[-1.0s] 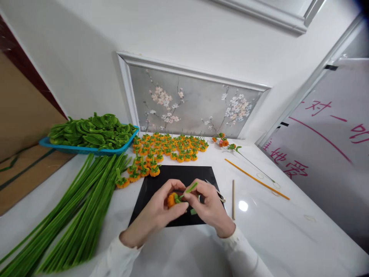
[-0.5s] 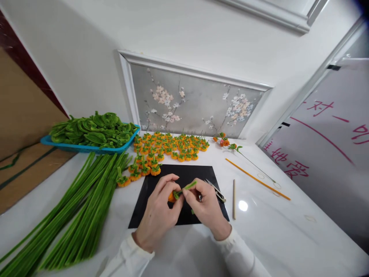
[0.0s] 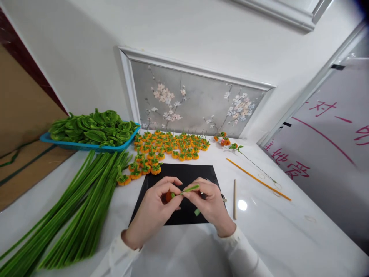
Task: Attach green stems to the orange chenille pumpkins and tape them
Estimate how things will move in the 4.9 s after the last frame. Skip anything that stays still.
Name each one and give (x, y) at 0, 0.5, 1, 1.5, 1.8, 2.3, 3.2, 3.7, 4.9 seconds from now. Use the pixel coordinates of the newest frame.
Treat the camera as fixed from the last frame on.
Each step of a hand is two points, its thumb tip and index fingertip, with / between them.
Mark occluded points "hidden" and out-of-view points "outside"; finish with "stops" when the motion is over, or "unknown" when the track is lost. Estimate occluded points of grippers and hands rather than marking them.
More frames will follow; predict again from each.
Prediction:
orange chenille pumpkin with green stem: (169, 197) (167, 222) (174, 196) (169, 197) (173, 207) (173, 212) (179, 211) (183, 227) (182, 225)
left hand: (183, 196)/(183, 199) (178, 213)/(179, 213) (186, 197)/(186, 187) (184, 194)/(183, 200) (187, 201)/(184, 205) (183, 198)/(186, 201) (184, 202)/(184, 195) (192, 213)/(189, 198) (191, 212)/(189, 188)
right hand: (185, 193)/(182, 196) (182, 206)/(179, 209) (188, 186)/(187, 193) (187, 191)/(183, 194) (188, 194)/(182, 197) (187, 195)/(186, 202) (186, 197)/(184, 201) (187, 205)/(187, 211) (185, 202)/(186, 206)

